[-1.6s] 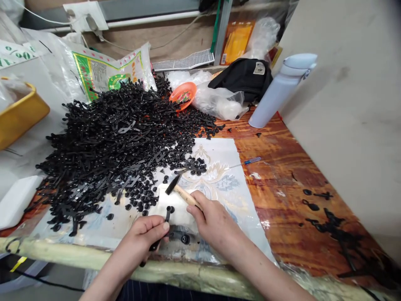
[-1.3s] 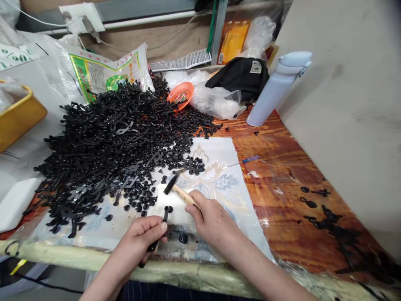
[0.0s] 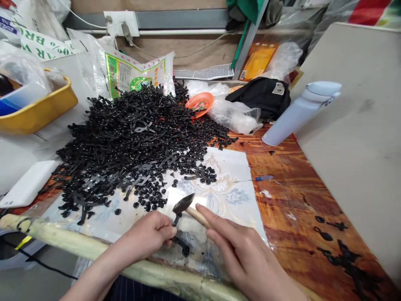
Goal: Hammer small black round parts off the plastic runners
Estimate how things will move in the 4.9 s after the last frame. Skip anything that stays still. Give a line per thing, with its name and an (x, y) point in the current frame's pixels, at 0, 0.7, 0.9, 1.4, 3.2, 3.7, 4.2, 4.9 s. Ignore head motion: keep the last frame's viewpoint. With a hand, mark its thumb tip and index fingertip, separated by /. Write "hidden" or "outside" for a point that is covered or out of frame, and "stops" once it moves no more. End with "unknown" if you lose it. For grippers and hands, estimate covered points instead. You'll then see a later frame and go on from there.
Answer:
wooden-handled hammer: (199, 217) (200, 214) (198, 218) (225, 199) (228, 194) stops
black branched plastic runner: (175, 237) (167, 237) (166, 237) (166, 235) hidden hidden hidden hidden
black branched plastic runner: hidden hidden hidden hidden hidden hidden (160, 241) (167, 229)
right hand: (216, 234)/(200, 206) (213, 230)/(197, 204) (213, 231)/(198, 207) (228, 208)/(218, 189) (173, 161)/(171, 156) (180, 158)/(176, 158) (186, 235)/(179, 218) (171, 239)/(179, 235)

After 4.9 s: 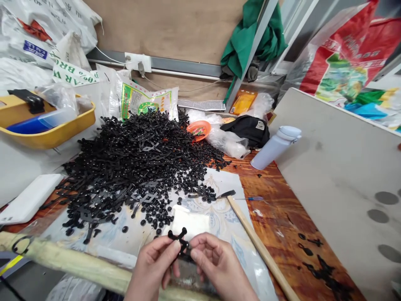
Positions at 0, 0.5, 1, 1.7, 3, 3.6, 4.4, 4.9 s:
wooden-handled hammer: (254, 238) (254, 238) (254, 238) (254, 238) (237, 211) (253, 209) (273, 237) (233, 236)
black branched plastic runner: (181, 244) hidden hidden (165, 251) (181, 259) (194, 254) stops
right hand: (188, 253)/(190, 252) (168, 194)/(171, 181) (169, 185)/(168, 182) (209, 218)/(203, 216) (238, 213)/(241, 212) (239, 214)/(241, 213) (241, 246)/(230, 252) (228, 259)/(212, 230)

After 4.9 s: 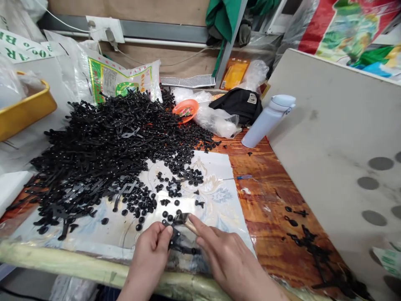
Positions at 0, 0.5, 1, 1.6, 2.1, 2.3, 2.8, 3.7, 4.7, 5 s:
wooden-handled hammer: (193, 227) (190, 226) (184, 227) (206, 209) (212, 214) (214, 214) (215, 215) (213, 216) (208, 219) (208, 221)
black branched plastic runner: (175, 239) (173, 252) (170, 269) (154, 247) (160, 236) (160, 235) (160, 234) (161, 235) (157, 235) (156, 234)
right hand: (207, 241)/(192, 214) (203, 238)/(190, 216) (174, 242)/(175, 241) (197, 210)/(194, 220) (203, 214)/(205, 231) (205, 213)/(207, 231) (206, 216)/(205, 234) (206, 219)/(204, 237) (206, 228)/(197, 227) (206, 232)/(198, 231)

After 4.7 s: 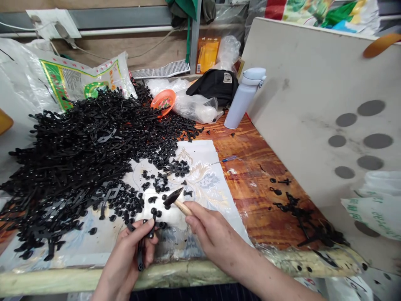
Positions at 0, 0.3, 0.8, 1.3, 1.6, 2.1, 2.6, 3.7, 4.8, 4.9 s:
wooden-handled hammer: (186, 210) (186, 211) (186, 212) (176, 215) (170, 219) (173, 207) (170, 212) (185, 214) (177, 205) (177, 206)
black branched plastic runner: (143, 236) (143, 235) (146, 236) (145, 237) (139, 240) (139, 238) (139, 238) (165, 263) (148, 249) (152, 249)
left hand: (156, 218)/(153, 234) (156, 218)/(153, 231) (158, 218)/(154, 235) (156, 217)/(154, 238) (155, 217)/(151, 238) (154, 217)/(150, 236) (154, 218)/(150, 238) (166, 240)/(162, 243) (151, 226)/(153, 238) (153, 226)/(154, 238)
right hand: (190, 218)/(181, 219) (191, 222)/(184, 222) (191, 221)/(183, 221) (187, 224)/(172, 207) (182, 225)/(169, 211) (176, 220)/(161, 205) (178, 217)/(167, 210) (163, 214)/(171, 216) (174, 213)/(174, 214) (174, 214)/(174, 215)

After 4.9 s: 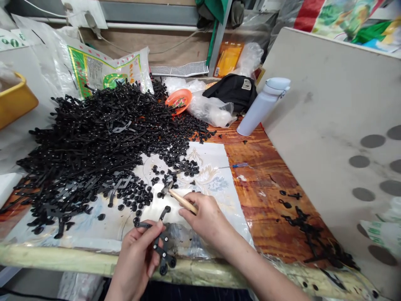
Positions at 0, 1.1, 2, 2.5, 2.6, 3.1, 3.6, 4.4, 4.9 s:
wooden-handled hammer: (185, 203) (194, 201) (185, 207) (180, 212) (190, 201) (171, 200) (194, 195) (193, 200) (179, 208)
black branched plastic runner: (160, 242) (162, 239) (159, 243) (157, 245) (154, 242) (153, 231) (161, 231) (167, 229) (165, 231)
left hand: (164, 219)/(162, 231) (166, 220)/(163, 228) (162, 218)/(161, 238) (164, 218)/(157, 240) (159, 218)/(150, 242) (157, 222)/(151, 242) (167, 221)/(157, 242) (171, 221)/(162, 239) (169, 219)/(158, 236)
right hand: (182, 210)/(183, 212) (190, 205)/(186, 208) (194, 220)/(179, 201) (193, 220)/(178, 204) (193, 207)/(183, 200) (174, 206)/(175, 211) (194, 199)/(196, 211) (196, 207)/(187, 210) (194, 219)/(178, 200)

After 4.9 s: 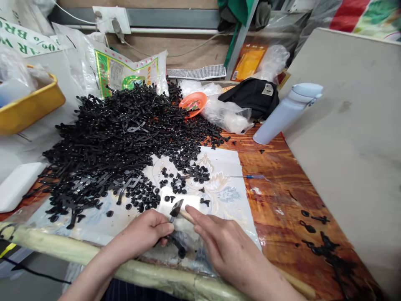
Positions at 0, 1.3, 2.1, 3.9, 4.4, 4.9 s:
wooden-handled hammer: (189, 217) (237, 181) (263, 236) stops
black branched plastic runner: (171, 237) (162, 234) (171, 262) hidden hidden hidden
black branched plastic runner: hidden hidden hidden hidden (165, 139) (154, 196)
left hand: (176, 224)/(163, 240) (175, 221)/(164, 238) (169, 242)/(166, 261) unknown
right hand: (204, 229)/(187, 206) (240, 185)/(236, 172) (178, 234)/(178, 236) (175, 150)/(175, 152) (165, 134)/(167, 131) (185, 190)/(176, 187)

